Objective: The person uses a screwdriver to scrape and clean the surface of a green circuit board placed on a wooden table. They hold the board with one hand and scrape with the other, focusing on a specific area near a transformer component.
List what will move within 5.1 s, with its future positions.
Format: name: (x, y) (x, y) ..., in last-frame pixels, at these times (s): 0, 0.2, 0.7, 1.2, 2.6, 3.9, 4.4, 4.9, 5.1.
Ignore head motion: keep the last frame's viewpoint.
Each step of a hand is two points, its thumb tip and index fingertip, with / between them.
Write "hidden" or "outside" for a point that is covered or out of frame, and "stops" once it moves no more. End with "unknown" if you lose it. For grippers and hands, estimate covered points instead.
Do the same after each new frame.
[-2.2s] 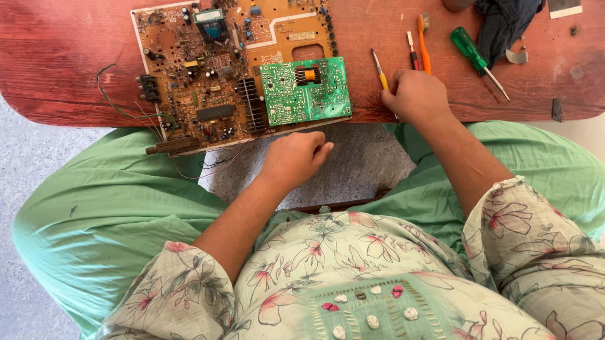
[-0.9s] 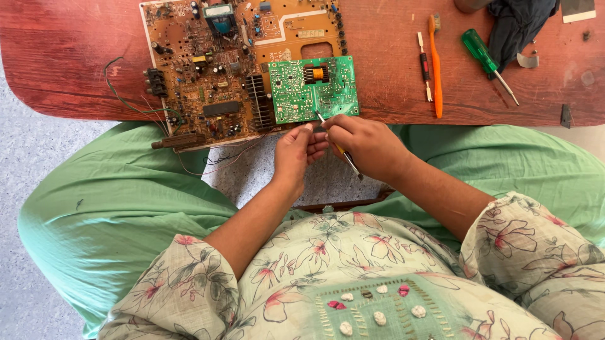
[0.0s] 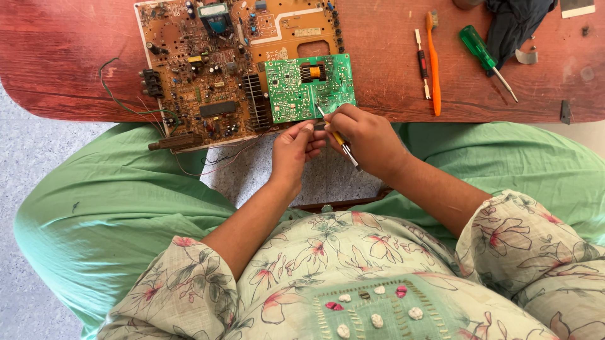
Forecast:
yellow-handled screwdriver: (338, 139) (339, 143) (339, 139) (339, 134) (341, 131) (336, 126) (335, 121) stops
left hand: (308, 126)/(317, 121) (307, 124)/(319, 124) (317, 127)/(313, 128) (301, 119)/(286, 77) (298, 121)/(285, 83) stops
right hand: (330, 139)/(334, 128) (333, 142)/(331, 129) (333, 139)/(333, 129) (335, 133)/(331, 121) (330, 129)/(333, 120) (326, 122)/(326, 110) (325, 115)/(328, 107) (324, 111)/(331, 106) (328, 116)/(333, 112)

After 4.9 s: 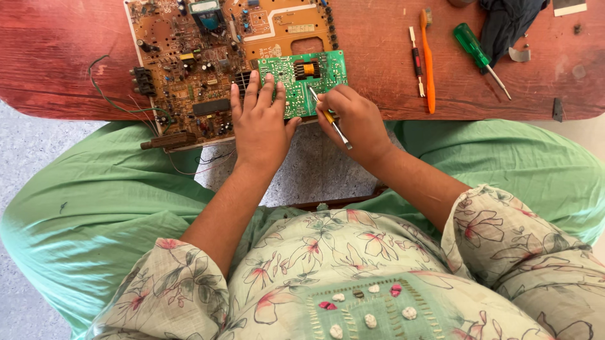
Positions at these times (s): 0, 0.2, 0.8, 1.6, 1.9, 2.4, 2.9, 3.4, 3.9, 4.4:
yellow-handled screwdriver: (330, 118) (331, 121) (333, 122) (330, 121) (333, 127) (332, 128) (333, 134) (335, 137) (335, 144) (331, 145)
right hand: (319, 112)/(326, 107) (322, 117)/(327, 112) (321, 118)/(327, 113) (319, 116)/(324, 110) (322, 124)/(328, 118) (322, 124)/(327, 118) (323, 132)/(329, 127) (324, 135)/(330, 129) (321, 140)/(327, 135) (319, 144)/(323, 136)

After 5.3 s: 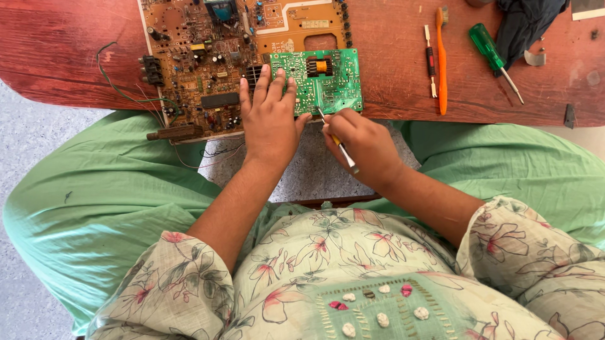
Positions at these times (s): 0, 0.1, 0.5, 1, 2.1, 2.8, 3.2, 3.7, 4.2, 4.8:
yellow-handled screwdriver: (337, 141) (336, 139) (337, 136) (338, 127) (338, 118) (340, 125) (341, 129) (343, 125) (341, 123) (343, 139)
right hand: (326, 135)/(329, 127) (326, 135)/(327, 124) (326, 130)/(331, 124) (328, 122)/(333, 116) (326, 113)/(335, 109) (329, 122)/(336, 116) (329, 125)/(335, 119) (332, 122)/(338, 116) (331, 119)/(337, 113) (331, 135)/(337, 129)

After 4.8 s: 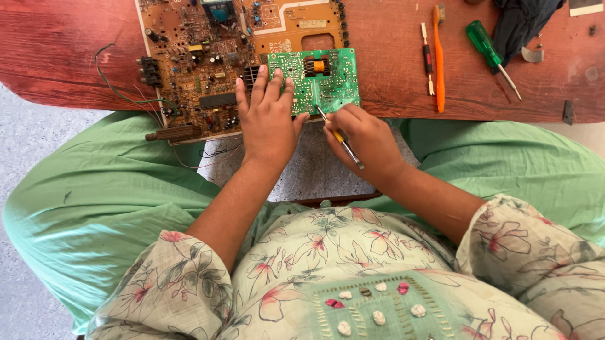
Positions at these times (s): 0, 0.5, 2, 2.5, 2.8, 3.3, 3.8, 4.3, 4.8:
yellow-handled screwdriver: (339, 137) (338, 143) (379, 122) (372, 123) (365, 120) (364, 114) (363, 114) stops
right hand: (328, 133)/(334, 127) (326, 139)/(331, 133) (369, 114)/(378, 110) (355, 120)/(360, 114) (352, 116)/(359, 112) (350, 111)/(358, 107) stops

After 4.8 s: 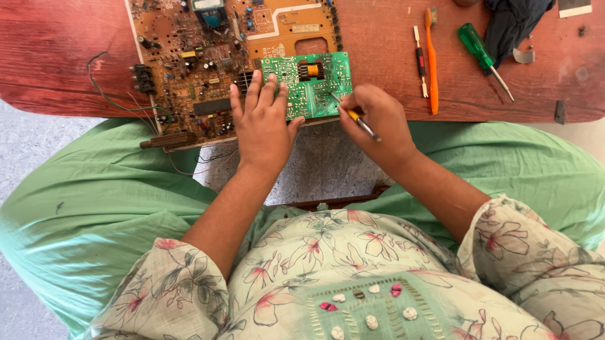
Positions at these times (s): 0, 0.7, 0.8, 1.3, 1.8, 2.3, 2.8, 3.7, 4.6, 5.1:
yellow-handled screwdriver: (354, 116) (355, 117) (354, 123) (355, 124) (352, 117) (351, 113) (350, 111) (358, 116) (357, 133) (367, 130)
right hand: (343, 112)/(350, 108) (343, 114)/(351, 108) (341, 118)/(348, 113) (342, 118)/(350, 114) (342, 113)/(347, 108) (340, 109)/(346, 104) (339, 106)/(345, 101) (346, 112)/(353, 106) (343, 126)/(350, 122) (352, 126)/(359, 122)

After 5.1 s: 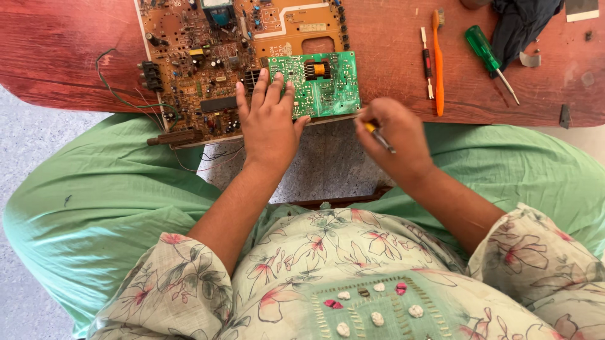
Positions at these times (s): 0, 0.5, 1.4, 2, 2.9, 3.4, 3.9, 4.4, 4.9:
yellow-handled screwdriver: (373, 130) (383, 125) (367, 118) (375, 102) (371, 104) (369, 100) (371, 98) (369, 95) (369, 93)
left hand: (306, 121)/(289, 85) (304, 122)/(289, 85) (306, 120)/(290, 84) (307, 120)/(290, 84) (311, 137)/(317, 88) stops
right hand: (359, 126)/(366, 122) (370, 121)/(377, 115) (356, 114)/(362, 109) (359, 98)/(368, 97) (357, 97)/(367, 95) (356, 92)/(365, 92) (357, 93)/(363, 92) (356, 87)/(364, 87) (357, 87)/(364, 86)

